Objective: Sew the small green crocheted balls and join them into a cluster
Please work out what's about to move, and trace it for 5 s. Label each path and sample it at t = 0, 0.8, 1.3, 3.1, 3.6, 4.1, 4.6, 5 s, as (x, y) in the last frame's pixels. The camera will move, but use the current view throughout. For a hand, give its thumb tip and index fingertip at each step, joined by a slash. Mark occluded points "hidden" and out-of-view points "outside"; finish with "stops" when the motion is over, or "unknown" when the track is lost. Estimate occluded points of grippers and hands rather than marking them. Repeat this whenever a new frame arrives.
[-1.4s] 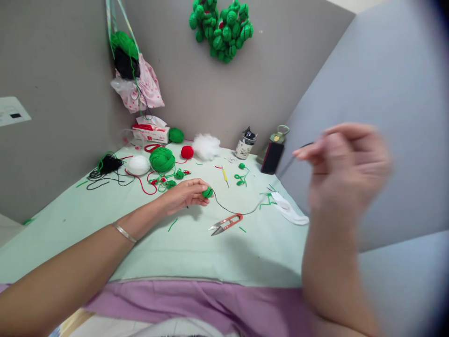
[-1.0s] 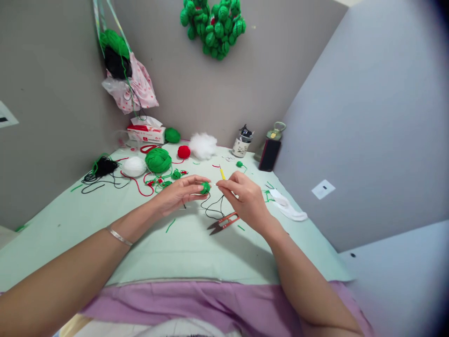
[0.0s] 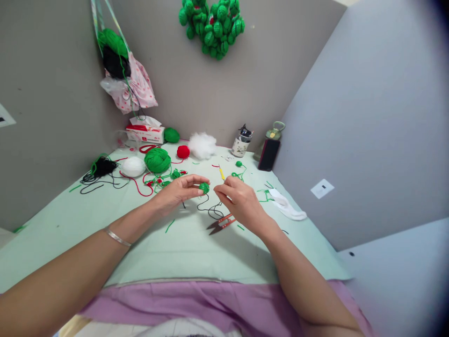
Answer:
small green crocheted ball: (204, 188) (207, 189) (206, 188) (198, 182) (204, 183) (202, 183) (199, 175) (198, 172)
black yarn strand: (211, 206) (212, 207) (211, 207) (237, 233) (204, 211) (206, 215) (207, 215) (197, 217)
metal sewing needle: (213, 189) (213, 189) (212, 188) hidden (213, 184) (208, 188) (203, 193) (200, 197)
left hand: (206, 192)/(209, 182) (206, 193)/(211, 184) (206, 192)/(211, 183) (203, 186)/(200, 178) (205, 189)/(206, 177) (204, 189)/(203, 178) (200, 178)/(201, 169) (199, 178)/(200, 166)
right hand: (219, 190)/(215, 195) (216, 188)/(212, 191) (216, 187)/(211, 190) (324, 155)/(348, 130) (219, 178)/(220, 181) (211, 188)/(210, 191) (206, 197)/(202, 197) (203, 200)/(200, 202)

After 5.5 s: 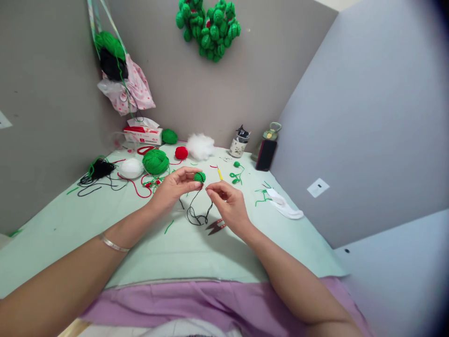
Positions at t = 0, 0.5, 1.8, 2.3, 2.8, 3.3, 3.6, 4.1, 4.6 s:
small green crocheted ball: (200, 178) (203, 181) (200, 179) (201, 181) (200, 180) (201, 183) (201, 183) (202, 189) (203, 188)
left hand: (201, 184)/(202, 172) (204, 185)/(204, 179) (202, 184)/(201, 177) (203, 185)/(201, 180) (203, 186)/(201, 180) (205, 187)/(201, 183) (206, 190)/(201, 182) (208, 196)/(207, 187) (206, 195)/(208, 184)
right hand: (209, 191)/(206, 194) (209, 190)/(206, 192) (209, 191)/(203, 189) (209, 190)/(204, 191) (208, 191)/(203, 190) (206, 189)/(207, 194) (206, 188)/(211, 191) (209, 190)/(208, 193) (213, 182)/(213, 186)

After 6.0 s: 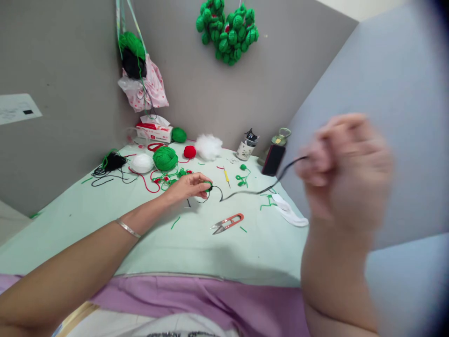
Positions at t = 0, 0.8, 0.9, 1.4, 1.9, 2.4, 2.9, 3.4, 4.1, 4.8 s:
small green crocheted ball: (208, 186) (210, 189) (210, 191) (206, 184) (209, 186) (211, 186) (210, 189) (206, 184) (210, 188) (213, 197)
black yarn strand: (260, 192) (214, 200) (215, 201) (214, 210) (210, 198) (212, 209) (214, 204) (207, 195) (208, 202) (233, 188)
metal sewing needle: hidden hidden hidden (220, 197) (215, 189) (218, 190) (210, 195) (202, 214) (215, 187) (250, 170)
right hand: (333, 129)/(322, 139) (217, 190)/(218, 191) (217, 192)/(217, 195) (219, 198)/(221, 201) (216, 191)/(215, 190) (218, 194)/(220, 196) (211, 194)/(216, 199) (203, 215)/(203, 220) (216, 190)/(215, 188) (251, 174)/(248, 175)

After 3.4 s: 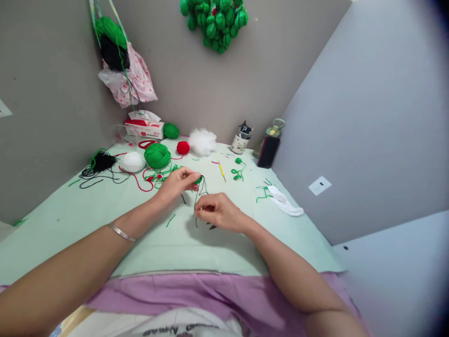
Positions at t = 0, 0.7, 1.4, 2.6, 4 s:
small green crocheted ball: (199, 180) (203, 184) (206, 192) (209, 194) (197, 176)
black yarn strand: (201, 191) (202, 198) (227, 182) (214, 189) (247, 213)
metal sewing needle: (196, 211) (208, 183) (244, 163) (215, 185) hidden
left hand: (204, 174)/(196, 177) (208, 177)/(201, 180) (211, 189)/(205, 189) (215, 192)/(208, 192) (199, 178)/(200, 171)
right hand: (198, 212)/(198, 216) (209, 185)/(208, 184) (245, 166)/(242, 168) (218, 185)/(217, 189) (315, 158)/(310, 164)

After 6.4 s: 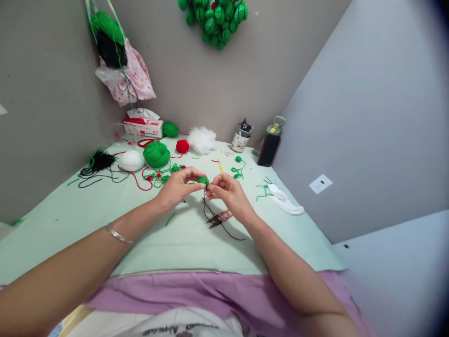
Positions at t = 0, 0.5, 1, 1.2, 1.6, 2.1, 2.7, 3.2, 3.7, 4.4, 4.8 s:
black yarn strand: (214, 215) (212, 211) (218, 182) (220, 189) (224, 203) (211, 204) (211, 204) (211, 205) (211, 205) (210, 205) (205, 211)
metal sewing needle: (207, 187) (214, 178) (223, 172) (227, 169) (237, 163) (213, 181) (211, 183) (211, 184) (210, 185) (210, 185) hidden
right hand: (208, 186)/(214, 187) (218, 177)/(216, 180) (270, 137)/(266, 150) unknown

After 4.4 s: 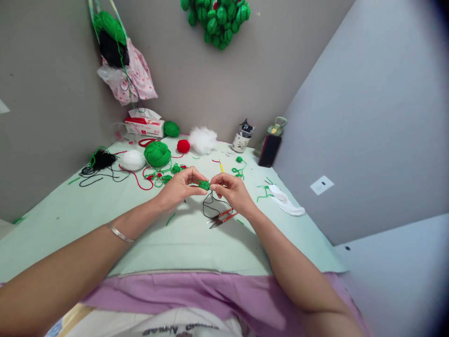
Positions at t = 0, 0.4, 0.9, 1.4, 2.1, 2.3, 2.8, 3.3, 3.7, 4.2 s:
small green crocheted ball: (205, 185) (202, 189) (200, 187) (197, 177) (210, 185) (206, 181) (202, 179) (201, 178) (200, 170) (201, 171)
black yarn strand: (210, 205) (206, 212) (210, 195) (215, 205) (220, 215) (220, 214) stops
left hand: (209, 193)/(202, 182) (211, 193)/(203, 187) (206, 191)/(199, 185) (202, 182)/(195, 174) (211, 191)/(213, 179) (207, 187)/(208, 178) (204, 185)/(204, 177) (203, 183)/(203, 175) (201, 175)/(201, 165) (203, 177)/(200, 167)
right hand: (210, 186)/(212, 187) (209, 190)/(206, 193) (242, 179)/(239, 184) unknown

